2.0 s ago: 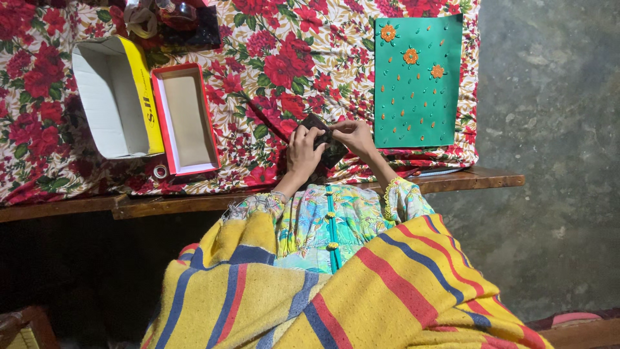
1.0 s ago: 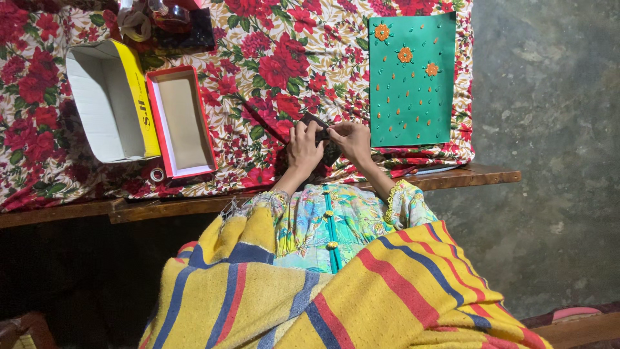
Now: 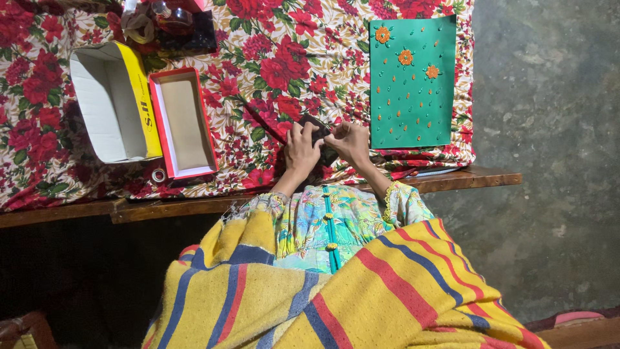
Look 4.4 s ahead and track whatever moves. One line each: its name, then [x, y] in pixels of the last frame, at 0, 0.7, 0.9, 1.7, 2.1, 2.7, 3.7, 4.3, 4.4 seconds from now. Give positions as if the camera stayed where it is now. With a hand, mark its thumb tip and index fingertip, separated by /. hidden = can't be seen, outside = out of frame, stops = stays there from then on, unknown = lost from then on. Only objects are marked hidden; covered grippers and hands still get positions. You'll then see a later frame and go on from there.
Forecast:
right hand: [327, 136]/[334, 134] [326, 135]/[324, 124] [324, 135]/[323, 127] [322, 133]/[325, 128] [327, 132]/[327, 126] [324, 137]/[324, 131] [323, 142]/[319, 126] [324, 136]/[323, 131] [324, 134]/[322, 129]

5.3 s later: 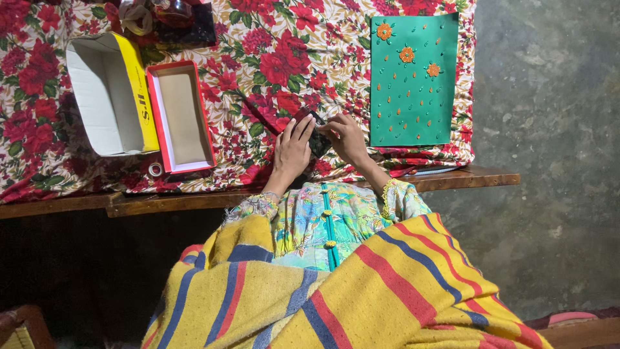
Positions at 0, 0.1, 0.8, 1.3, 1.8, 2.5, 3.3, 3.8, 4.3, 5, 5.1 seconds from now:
small box wrapped in black dotted paper: [311, 133] [310, 133] [306, 131] [306, 131] [309, 130] [306, 129] [305, 128] [306, 128] [344, 104] stops
strip of clear tape: hidden hidden [325, 132] [330, 131] [328, 133] [326, 133] [321, 129] [322, 131] [327, 134] [329, 148] [331, 150]
left hand: [306, 145]/[313, 119] [305, 144]/[311, 118] [297, 139]/[298, 112] [296, 141]/[298, 114] [311, 129]/[312, 120] [319, 135]/[322, 129] [313, 132]/[312, 131] [314, 139]/[316, 134] [319, 139]/[317, 137] [326, 153]/[318, 144] [326, 157]/[318, 150]
right hand: [324, 132]/[320, 128] [323, 132]/[320, 128] [327, 138]/[329, 137] [334, 136]/[335, 137] [336, 131]/[329, 142] [336, 128]/[328, 134] [326, 128]/[327, 128] [327, 128]/[328, 129] [329, 130]/[333, 128] [337, 141]/[339, 141] [337, 145]/[338, 143]

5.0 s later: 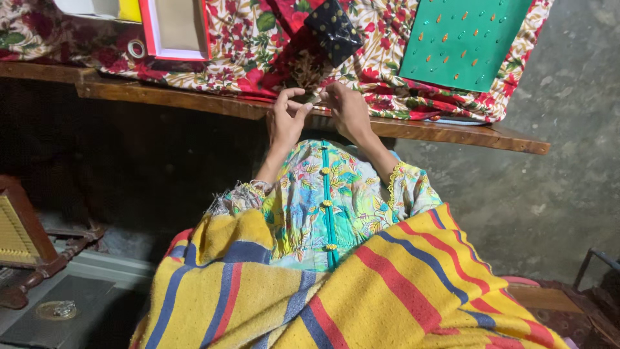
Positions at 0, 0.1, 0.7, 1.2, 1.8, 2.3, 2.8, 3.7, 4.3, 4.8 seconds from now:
strip of clear tape: [315, 100] [316, 103] [304, 115] [274, 130] [272, 127] [268, 129] [271, 131] hidden hidden hidden
left hand: [310, 106]/[302, 92] [309, 110]/[301, 99] [299, 123]/[291, 119] [271, 137]/[268, 133] [271, 132]/[270, 133] [266, 135]/[266, 135] [264, 151]/[268, 151] [375, 85]/[387, 67] [346, 47]/[381, 44] [353, 55]/[364, 59]
right hand: [325, 94]/[328, 94] [324, 99]/[326, 97] [311, 114]/[314, 108] [278, 123]/[274, 120] [274, 121]/[273, 121] [271, 122]/[267, 121] [274, 121]/[276, 115] [367, 84]/[344, 85] [359, 87]/[364, 42] [365, 89]/[372, 59]

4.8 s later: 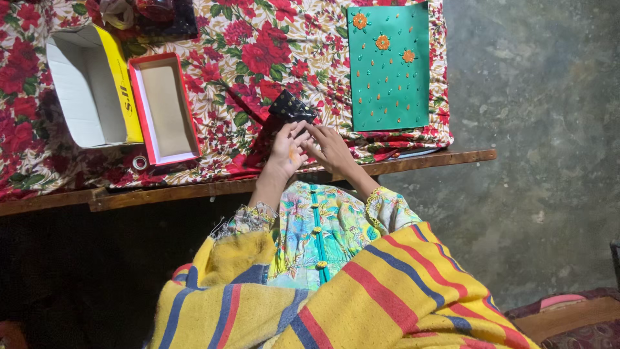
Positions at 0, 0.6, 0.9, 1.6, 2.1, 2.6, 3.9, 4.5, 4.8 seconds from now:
small box wrapped in black dotted paper: [292, 111] [295, 124] [293, 126] stops
left hand: [293, 124]/[306, 123] [289, 132]/[296, 105] [286, 136]/[297, 112] [289, 139]/[295, 122] [291, 137]/[292, 121] [295, 141]/[287, 117] [293, 141]/[291, 134] stops

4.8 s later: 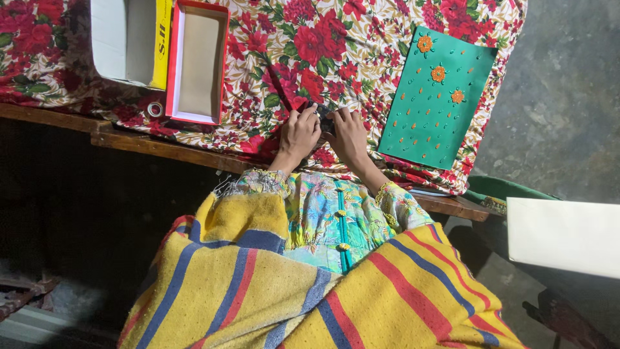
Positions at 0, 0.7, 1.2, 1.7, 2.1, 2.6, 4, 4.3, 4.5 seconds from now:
left hand: [317, 125]/[315, 122] [316, 124]/[314, 121] [317, 124]/[314, 123] [308, 114]/[305, 118] [298, 129]/[295, 126] [319, 125]/[312, 112] [309, 127]/[310, 108] [311, 130]/[316, 123] [312, 131]/[313, 124]
right hand: [324, 135]/[330, 115] [324, 136]/[329, 116] [325, 137]/[329, 116] [326, 137]/[332, 116] [325, 134]/[334, 115] [325, 134]/[335, 116] [331, 131]/[330, 128] [333, 129]/[332, 125] [336, 127]/[333, 123]

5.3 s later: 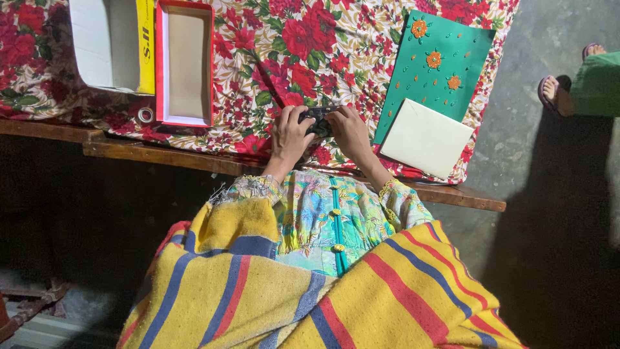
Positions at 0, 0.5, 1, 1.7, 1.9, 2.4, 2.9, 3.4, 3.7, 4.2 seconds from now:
cream envelope: [426, 139] [426, 139] [426, 139] [426, 139] [426, 139] [426, 139] [427, 137] [430, 135] [454, 99] [412, 135]
right hand: [331, 122]/[327, 117] [333, 120]/[328, 116] [324, 125]/[339, 112] [314, 131]/[336, 108] [315, 130]/[334, 108] [316, 127]/[335, 107] [380, 146]/[409, 132] [381, 150]/[407, 134] [457, 123]/[459, 109] [455, 110]/[447, 103]

